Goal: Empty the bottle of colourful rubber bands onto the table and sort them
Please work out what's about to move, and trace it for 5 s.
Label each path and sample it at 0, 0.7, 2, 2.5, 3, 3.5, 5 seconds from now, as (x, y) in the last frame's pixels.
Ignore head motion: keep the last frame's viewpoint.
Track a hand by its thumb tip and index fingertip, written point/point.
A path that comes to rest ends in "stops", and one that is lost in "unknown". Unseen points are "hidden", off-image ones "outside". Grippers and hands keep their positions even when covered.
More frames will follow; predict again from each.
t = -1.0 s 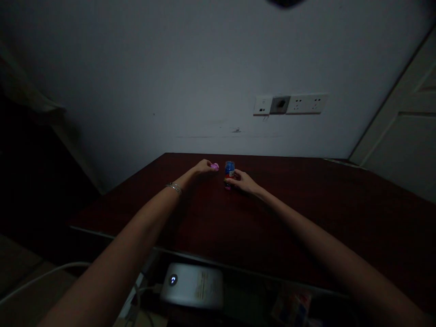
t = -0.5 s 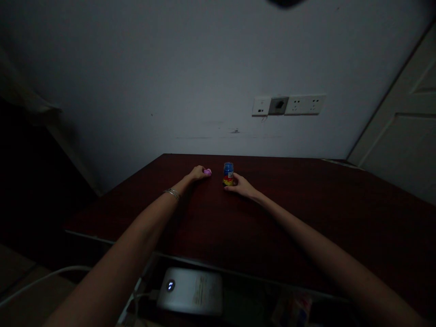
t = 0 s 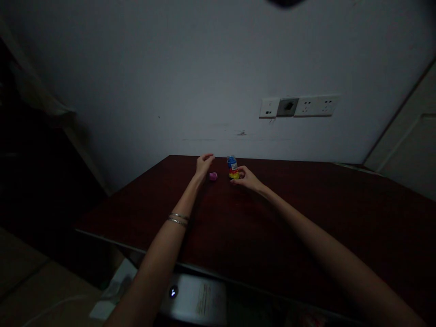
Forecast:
clear plastic bottle: (234, 169) (227, 165) (225, 165) (227, 167) (228, 168) (227, 165) (231, 168)
colourful rubber bands: (234, 171) (227, 165) (225, 165) (227, 167) (228, 167) (228, 164) (231, 167)
left hand: (214, 158)/(213, 156) (212, 170)/(212, 169) (211, 183)/(217, 173) (212, 182)/(215, 181) (211, 188)/(211, 190) (216, 182)/(219, 174) (215, 182)/(214, 188)
right hand: (231, 182)/(235, 171) (231, 166)/(231, 159) (227, 167)/(229, 154) (232, 168)/(233, 156) (233, 168)/(233, 157) (232, 168)/(233, 156) (238, 167)/(237, 157)

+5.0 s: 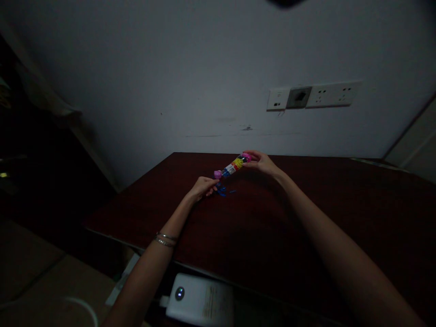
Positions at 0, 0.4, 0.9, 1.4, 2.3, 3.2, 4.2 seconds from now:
left hand: (219, 180)/(218, 186) (220, 180)/(220, 179) (223, 185)/(224, 177) (223, 177)/(223, 178) (220, 178)/(223, 175) (226, 180)/(227, 177) (218, 179)/(215, 186)

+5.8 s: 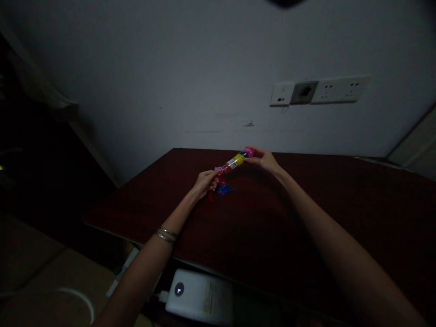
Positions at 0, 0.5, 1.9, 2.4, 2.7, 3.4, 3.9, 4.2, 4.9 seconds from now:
clear plastic bottle: (236, 161) (232, 160) (236, 160) (232, 158) (228, 161) (234, 163) (235, 160) (234, 159) (228, 164)
colourful rubber bands: (238, 160) (234, 159) (237, 159) (233, 158) (230, 160) (236, 162) (225, 186) stops
left hand: (220, 171)/(220, 177) (223, 176)/(226, 169) (220, 170)/(220, 178) (218, 173)/(221, 166) (224, 180)/(227, 168) (228, 177)/(228, 173) (222, 173)/(219, 180) (221, 176)/(218, 176) (226, 186)/(230, 172)
right hand: (244, 160)/(244, 148) (239, 160)/(239, 147) (243, 159)/(243, 147) (239, 159)/(239, 145) (234, 164)/(233, 149) (240, 164)/(240, 153) (241, 160)/(242, 148) (240, 159)/(241, 146) (234, 165)/(231, 151)

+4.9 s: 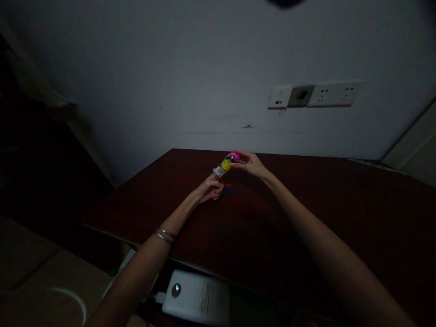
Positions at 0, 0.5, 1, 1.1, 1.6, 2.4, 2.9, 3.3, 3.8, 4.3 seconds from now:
clear plastic bottle: (225, 165) (230, 162) (232, 159) (232, 159) (225, 165) (230, 163) (231, 159) (225, 164) (228, 164) (232, 158)
left hand: (223, 187)/(228, 174) (219, 177)/(223, 170) (217, 171)/(219, 174) (213, 169)/(217, 173) (223, 180)/(225, 173) (220, 172)/(222, 173) (212, 173)/(216, 172) (221, 182)/(226, 171) (221, 185)/(226, 172) (213, 174)/(218, 175)
right hand: (231, 166)/(229, 153) (235, 162)/(235, 150) (239, 158)/(240, 147) (238, 158)/(239, 147) (230, 165)/(229, 152) (237, 162)/(237, 151) (238, 159)/(239, 147) (231, 164)/(230, 151) (234, 163)/(233, 151) (238, 156)/(239, 142)

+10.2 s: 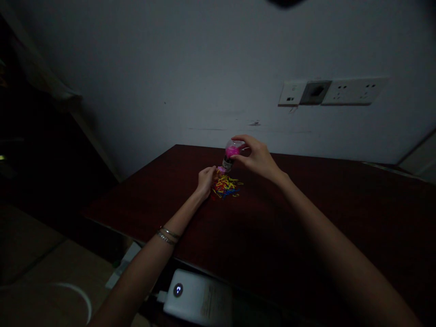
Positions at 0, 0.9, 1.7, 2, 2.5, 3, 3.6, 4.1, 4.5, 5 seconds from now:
clear plastic bottle: (232, 154) (228, 160) (236, 155) (241, 151) (244, 149) (251, 145) (253, 150) (253, 149) (251, 148) (249, 153)
left hand: (217, 167)/(219, 171) (224, 182)/(230, 171) (222, 173)/(225, 169) (221, 172)/(225, 168) (226, 162)/(228, 164) (228, 151)/(230, 150) (237, 178)/(242, 179) (238, 169)/(241, 169) (242, 170)/(245, 154) (233, 179)/(245, 158)
right hand: (234, 156)/(230, 141) (233, 161)/(236, 145) (242, 156)/(246, 141) (247, 152)/(250, 136) (252, 148)/(256, 133) (258, 142)/(264, 128) (259, 145)/(263, 130) (264, 145)/(266, 131) (261, 150)/(261, 133) (260, 155)/(258, 139)

